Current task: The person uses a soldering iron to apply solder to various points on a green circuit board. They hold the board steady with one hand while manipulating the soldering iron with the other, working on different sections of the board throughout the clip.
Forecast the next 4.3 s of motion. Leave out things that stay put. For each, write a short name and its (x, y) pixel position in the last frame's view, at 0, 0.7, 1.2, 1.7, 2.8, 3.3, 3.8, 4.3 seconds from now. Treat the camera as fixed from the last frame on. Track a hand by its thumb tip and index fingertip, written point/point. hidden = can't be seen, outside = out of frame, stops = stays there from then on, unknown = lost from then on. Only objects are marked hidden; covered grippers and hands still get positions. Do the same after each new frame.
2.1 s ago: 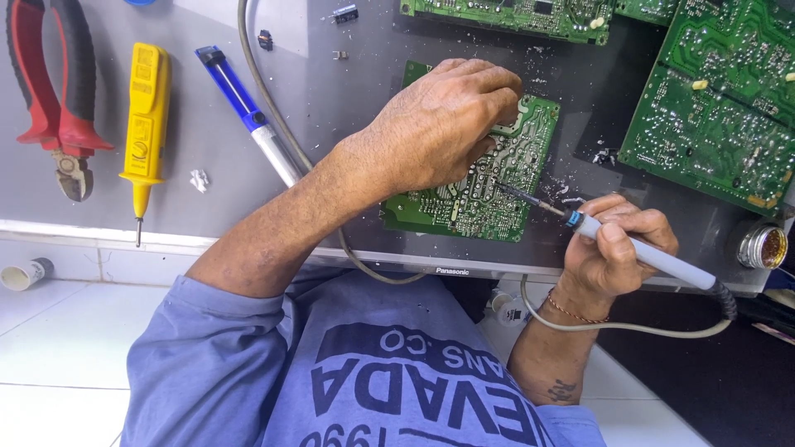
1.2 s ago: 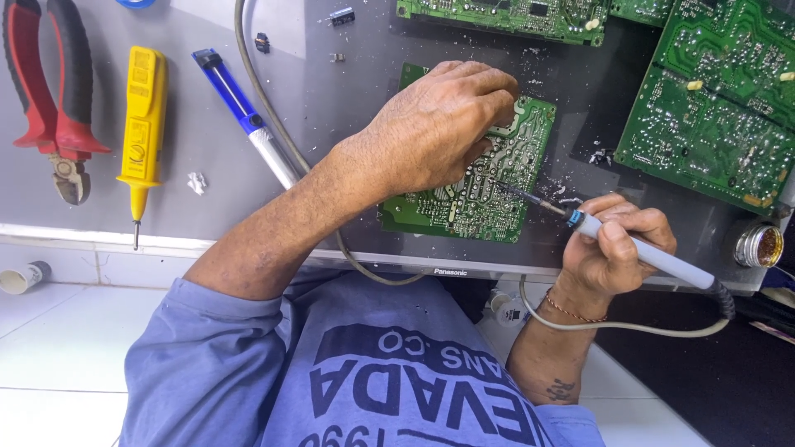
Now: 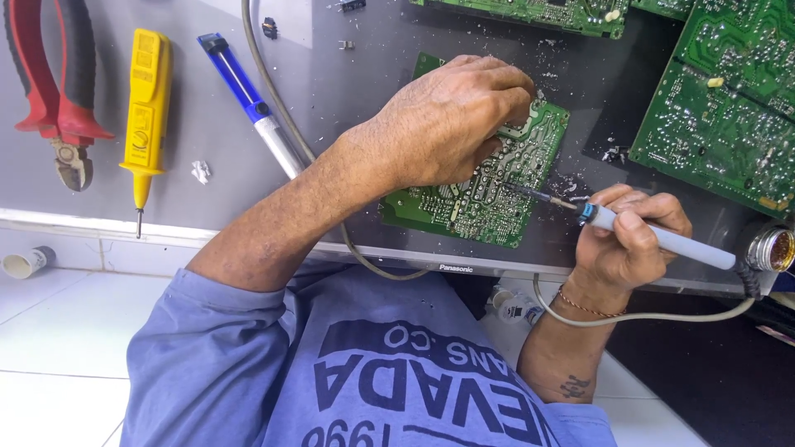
right hand: (623, 217)/(623, 219) (620, 215)/(622, 216) (621, 218)/(619, 221) (622, 220)/(622, 224) (615, 225)/(617, 233) (617, 223)/(619, 229) (620, 226)/(623, 236) (616, 224)/(618, 227)

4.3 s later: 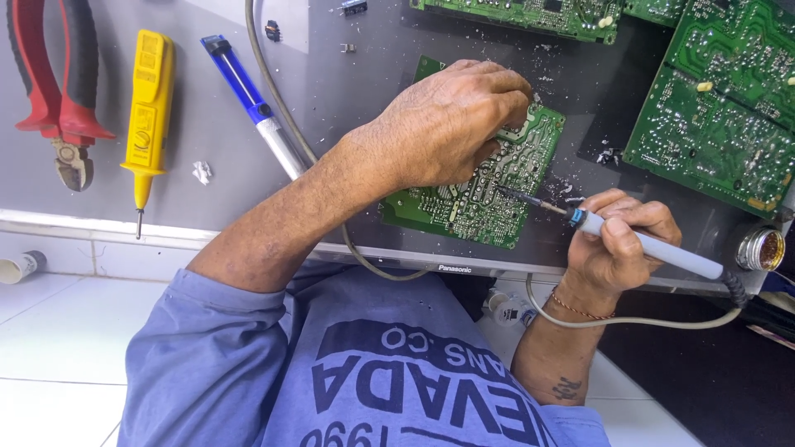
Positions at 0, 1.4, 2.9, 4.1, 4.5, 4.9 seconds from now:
gray soldering iron: (617, 233) (622, 221) (641, 250) (652, 251) stops
small green circuit board: (475, 158) (474, 157) (474, 155) (476, 134) (464, 133) (434, 107)
left hand: (494, 153)/(510, 126) (496, 155)/(514, 124) (497, 147)/(519, 119) (476, 124)/(459, 53) (458, 125)/(436, 53) (423, 98)/(358, 31)
right hand: (611, 223)/(613, 226) (616, 212)/(618, 215) (646, 245)/(643, 245) (654, 247)/(654, 238) (662, 245)/(660, 240) (654, 243)/(653, 238)

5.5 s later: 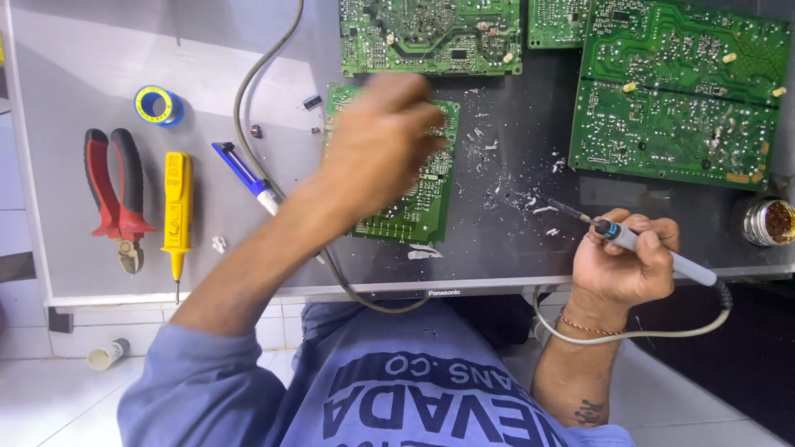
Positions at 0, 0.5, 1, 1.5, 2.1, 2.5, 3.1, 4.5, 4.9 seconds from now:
gray soldering iron: (636, 243) (639, 251) (638, 251) (637, 251) (639, 251) (637, 252) (581, 207) (517, 139) (514, 139)
left hand: (441, 140)/(433, 128) (499, 140)/(504, 134) (495, 138)/(501, 131) (505, 139)/(503, 134) (504, 133)/(499, 140) (510, 102)/(494, 93) (350, 110)/(341, 117) (364, 132)/(375, 118) (375, 136)/(389, 121)
right hand: (644, 236)/(641, 239) (643, 245)/(637, 249) (641, 243)/(638, 244) (644, 246)/(639, 246) (644, 246)/(641, 246) (642, 247)/(637, 259) (576, 194)/(584, 207) (503, 131)/(509, 125) (500, 133)/(504, 125)

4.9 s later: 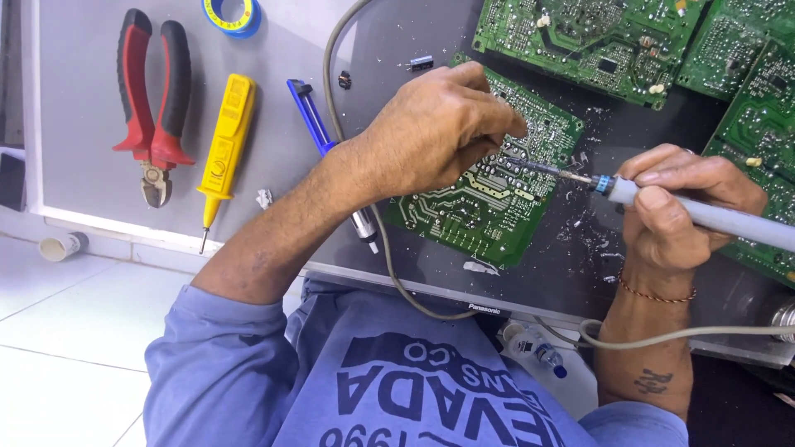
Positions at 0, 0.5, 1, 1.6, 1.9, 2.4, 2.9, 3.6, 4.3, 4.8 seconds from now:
left hand: (495, 141)/(521, 131) (503, 150)/(519, 143) (492, 151)/(517, 144) (492, 155)/(514, 142) (492, 141)/(513, 138) (490, 90)/(495, 56) (483, 95)/(490, 57) (484, 100)/(489, 64) stops
right hand: (645, 188)/(650, 180) (646, 188)/(655, 183) (635, 190)/(647, 182) (627, 187)/(636, 182) stops

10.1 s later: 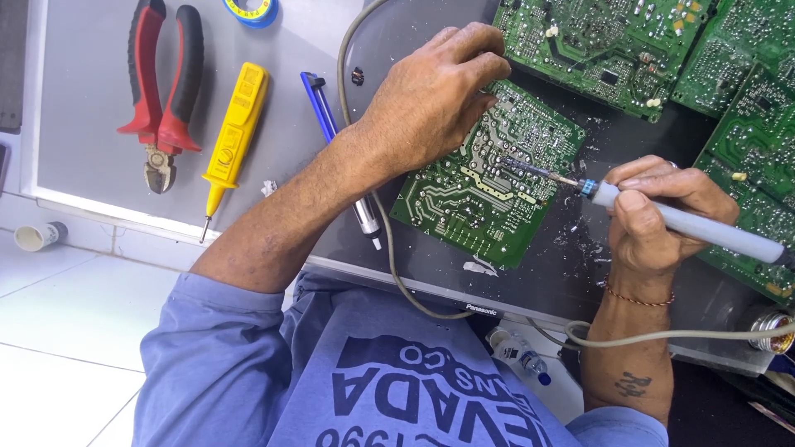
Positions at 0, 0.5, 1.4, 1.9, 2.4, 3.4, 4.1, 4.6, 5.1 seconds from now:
gray soldering iron: (642, 206) (644, 205) (655, 207) (685, 187) (651, 189) (642, 159) (625, 175) (621, 174) (619, 178)
left hand: (493, 102)/(503, 70) (493, 102)/(503, 70) (495, 100)/(502, 68) (495, 84)/(501, 57) (486, 74)/(494, 48) (488, 77)/(489, 57) stops
right hand: (626, 191)/(634, 188) (626, 192)/(634, 189) (641, 193)/(646, 191) (682, 173)/(681, 178) (645, 180)/(648, 180) (636, 139)/(639, 149) (612, 162)/(621, 160) (608, 161)/(619, 159) (601, 168)/(615, 161)

